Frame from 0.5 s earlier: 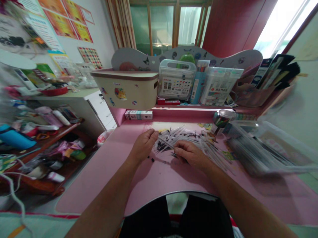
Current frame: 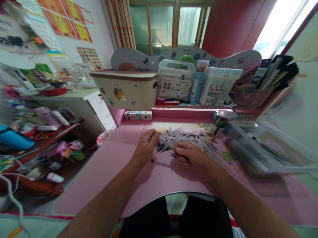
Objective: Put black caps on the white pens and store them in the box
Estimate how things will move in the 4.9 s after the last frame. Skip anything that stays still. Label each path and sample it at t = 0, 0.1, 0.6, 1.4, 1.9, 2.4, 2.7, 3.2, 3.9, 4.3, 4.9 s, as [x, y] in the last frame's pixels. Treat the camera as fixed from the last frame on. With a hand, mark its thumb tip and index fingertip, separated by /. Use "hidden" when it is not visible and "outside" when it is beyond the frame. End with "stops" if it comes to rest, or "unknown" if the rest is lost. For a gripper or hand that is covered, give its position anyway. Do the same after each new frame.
white pen: [168, 144] [168, 144] [178, 138] [251, 121] hidden hidden hidden hidden hidden hidden hidden
white pen: hidden hidden hidden hidden hidden hidden hidden hidden [167, 145] [150, 132] [150, 133]
left hand: [159, 133]/[157, 142] [159, 133]/[157, 142] [162, 135]/[161, 143] [169, 143]/[168, 146] [169, 144]/[168, 146] [169, 145]/[168, 146] [168, 143]/[168, 145] [168, 143]/[168, 145] [164, 136]/[164, 141] [153, 131]/[151, 130] [157, 133]/[154, 131]
right hand: [173, 150]/[179, 154] [173, 150]/[179, 154] [182, 145]/[180, 136] [252, 130]/[257, 133] [248, 146]/[251, 151] [254, 138]/[258, 141] [218, 149]/[221, 154] [207, 157]/[209, 160] [176, 154]/[176, 155] [184, 160]/[184, 163] [186, 159]/[184, 160]

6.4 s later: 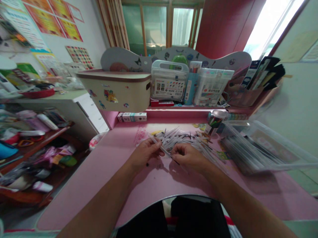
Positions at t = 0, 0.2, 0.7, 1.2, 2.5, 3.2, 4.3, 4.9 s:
white pen: [161, 147] [153, 148] [151, 141] [146, 138] [163, 146] stops
left hand: [163, 143]/[161, 144] [154, 138]/[155, 137] [150, 136]/[151, 134] [146, 133]/[145, 131] [160, 140]/[155, 140] [161, 141]/[156, 140] stops
right hand: [174, 159]/[175, 158] [175, 150]/[177, 153] [165, 163]/[159, 163] [153, 174]/[149, 172] [169, 149]/[169, 145] [169, 149]/[169, 147] [171, 145]/[172, 155] [172, 146]/[170, 156]

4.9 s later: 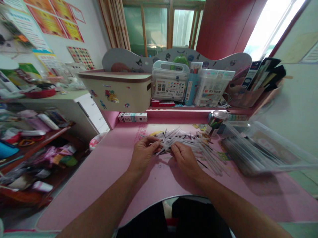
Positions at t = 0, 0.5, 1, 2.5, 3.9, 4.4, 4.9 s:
white pen: [165, 145] [165, 147] [165, 146] [166, 146] [165, 147] [165, 147] [141, 134]
left hand: [163, 142]/[158, 141] [162, 142]/[158, 141] [162, 142]/[158, 141] [164, 143]/[160, 142] [163, 143]/[160, 142] [163, 143]/[160, 142] [151, 137]/[149, 134]
right hand: [172, 146]/[171, 156] [171, 149]/[169, 150] [171, 150]/[170, 152] [172, 147]/[171, 155] [170, 151]/[171, 152] [170, 150]/[170, 154] [180, 141]/[177, 140]

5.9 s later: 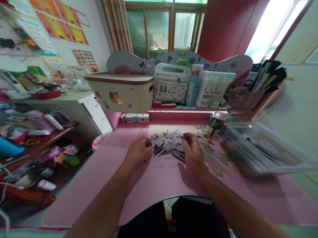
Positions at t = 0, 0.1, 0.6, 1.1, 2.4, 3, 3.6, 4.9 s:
left hand: [150, 148]/[151, 148] [150, 149]/[150, 149] [150, 149]/[152, 146] [172, 153]/[167, 152] [169, 153]/[172, 157] [166, 161]/[168, 156] [164, 157]/[169, 151] [155, 141]/[157, 134]
right hand: [184, 140]/[183, 136] [183, 140]/[183, 136] [181, 143]/[180, 138] [169, 152]/[166, 153] [178, 143]/[177, 145] [178, 144]/[179, 147] [177, 148]/[178, 150] [261, 147]/[268, 155]

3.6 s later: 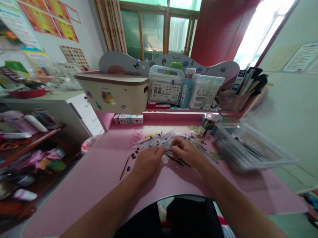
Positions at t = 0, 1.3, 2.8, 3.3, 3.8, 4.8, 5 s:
white pen: hidden hidden [160, 148] [148, 141] [149, 143] [165, 153] [170, 155]
thin pen refill: hidden hidden hidden hidden [170, 157] [179, 163] hidden
left hand: [159, 157]/[163, 152] [149, 141]/[152, 135] [157, 140]/[157, 144] [153, 138]/[151, 142] [151, 139]/[149, 140] [159, 145]/[158, 145] [157, 145]/[158, 144]
right hand: [171, 148]/[172, 150] [248, 145]/[254, 152] [172, 157]/[171, 158] [180, 161]/[179, 161] [177, 163]/[178, 163] [171, 154]/[173, 153] [173, 158]/[169, 149]

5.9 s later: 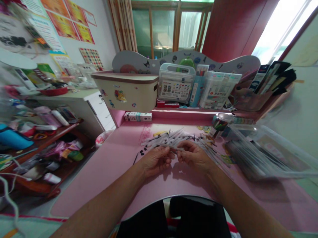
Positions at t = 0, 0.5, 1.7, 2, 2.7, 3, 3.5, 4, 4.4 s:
white pen: [175, 149] [183, 151] [182, 153] [183, 157] [181, 159] [181, 158] [181, 151] [176, 146] [174, 146]
black pen cap: hidden hidden [170, 143] [171, 144] [173, 151] [173, 145] [188, 135] hidden hidden
left hand: [171, 149]/[172, 152] [140, 147]/[140, 147] [172, 146]/[170, 141] [173, 147]/[170, 142] [174, 152]/[172, 148] [176, 154]/[174, 141] [181, 159]/[181, 148] [171, 151]/[171, 151] [168, 148]/[167, 147]
right hand: [181, 155]/[179, 147] [190, 137]/[190, 138] [179, 150]/[177, 147] [177, 152]/[177, 150] [176, 155]/[177, 152] [178, 152]/[175, 147] [185, 142]/[184, 140] [188, 140]/[186, 137] [186, 141]/[186, 145]

